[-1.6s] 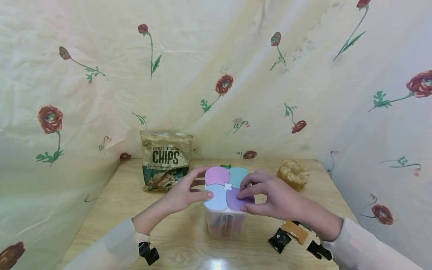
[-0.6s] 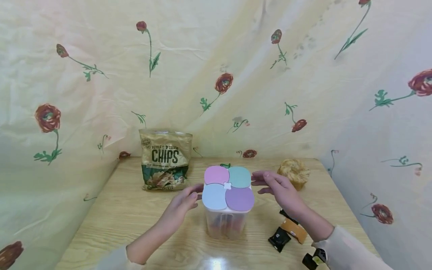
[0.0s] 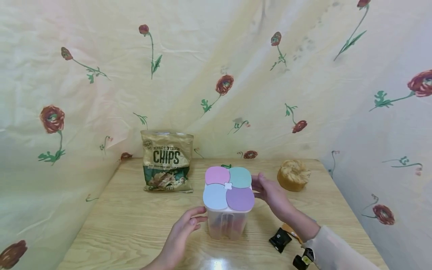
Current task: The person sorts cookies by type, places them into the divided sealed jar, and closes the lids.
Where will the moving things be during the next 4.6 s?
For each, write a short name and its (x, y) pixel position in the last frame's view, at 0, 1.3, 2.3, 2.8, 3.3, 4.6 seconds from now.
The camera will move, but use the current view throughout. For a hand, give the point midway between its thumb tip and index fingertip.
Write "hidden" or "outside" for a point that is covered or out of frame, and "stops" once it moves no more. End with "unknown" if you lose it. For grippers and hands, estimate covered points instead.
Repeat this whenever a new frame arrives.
left hand: (207, 213) (209, 193) (212, 177) (214, 178) (218, 176) (237, 193)
right hand: (259, 175) (273, 193) (270, 212) (265, 214) (270, 191) (254, 205)

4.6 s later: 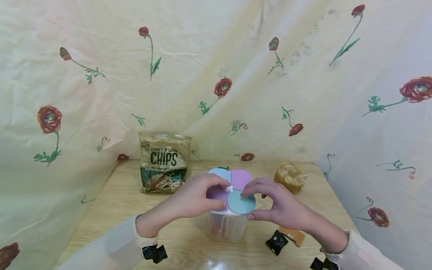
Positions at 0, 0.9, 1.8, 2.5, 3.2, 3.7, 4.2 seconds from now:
right hand: (252, 207) (253, 209) (256, 191) (251, 179) (268, 175) (283, 189) (290, 206)

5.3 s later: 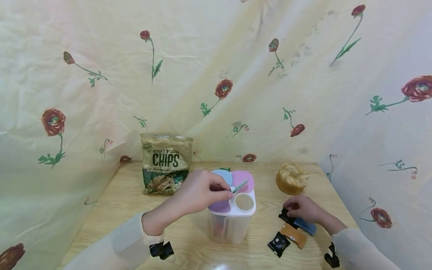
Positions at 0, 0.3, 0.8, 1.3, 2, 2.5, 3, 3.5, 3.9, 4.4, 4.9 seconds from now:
black cookie packet: (286, 215) (287, 217) (287, 218) (288, 219) (286, 208) (273, 186) (258, 195) (248, 201) (246, 201) (246, 203) (244, 207)
right hand: (292, 211) (293, 212) (292, 212) (291, 211) (291, 202) (285, 182) (273, 188) (260, 195) (258, 195) (255, 200) (251, 201)

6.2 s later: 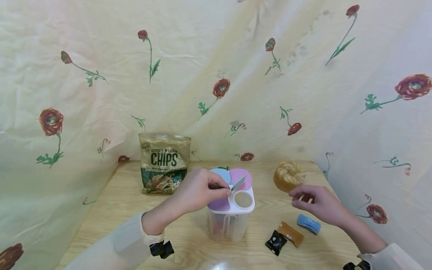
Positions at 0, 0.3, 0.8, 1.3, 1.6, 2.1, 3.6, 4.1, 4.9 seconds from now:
blue cookie packet: (309, 224) (309, 224) (309, 224) (308, 224) (308, 223) (306, 216) (256, 179) (245, 188) (244, 192)
right hand: (298, 199) (308, 207) (314, 217) (312, 220) (311, 219) (312, 219) (269, 182) (257, 192) (256, 195)

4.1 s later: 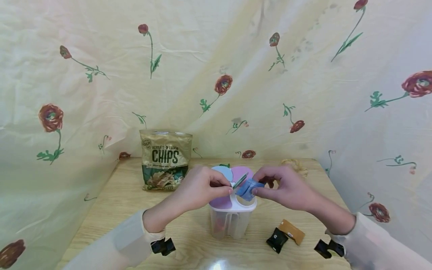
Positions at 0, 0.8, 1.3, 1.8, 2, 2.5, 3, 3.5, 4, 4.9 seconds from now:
blue cookie packet: (250, 189) (249, 192) (245, 197) hidden hidden hidden hidden hidden hidden hidden
orange cookie packet: (292, 231) (292, 231) (292, 231) (292, 231) (292, 231) (292, 231) (292, 231) (291, 231) (291, 230) (289, 218)
right hand: (260, 191) (259, 194) (249, 198) (249, 197) (253, 194) (280, 198) (294, 218) (297, 225) (296, 227) (294, 214)

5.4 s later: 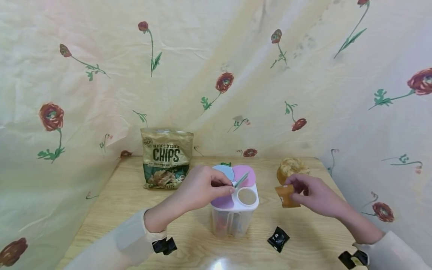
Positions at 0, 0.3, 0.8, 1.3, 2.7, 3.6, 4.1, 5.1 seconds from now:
orange cookie packet: (288, 196) (284, 184) (272, 179) (252, 188) (246, 198) hidden hidden hidden
right hand: (295, 192) (292, 182) (284, 179) (268, 188) (252, 197) (271, 189) (287, 210) (290, 231)

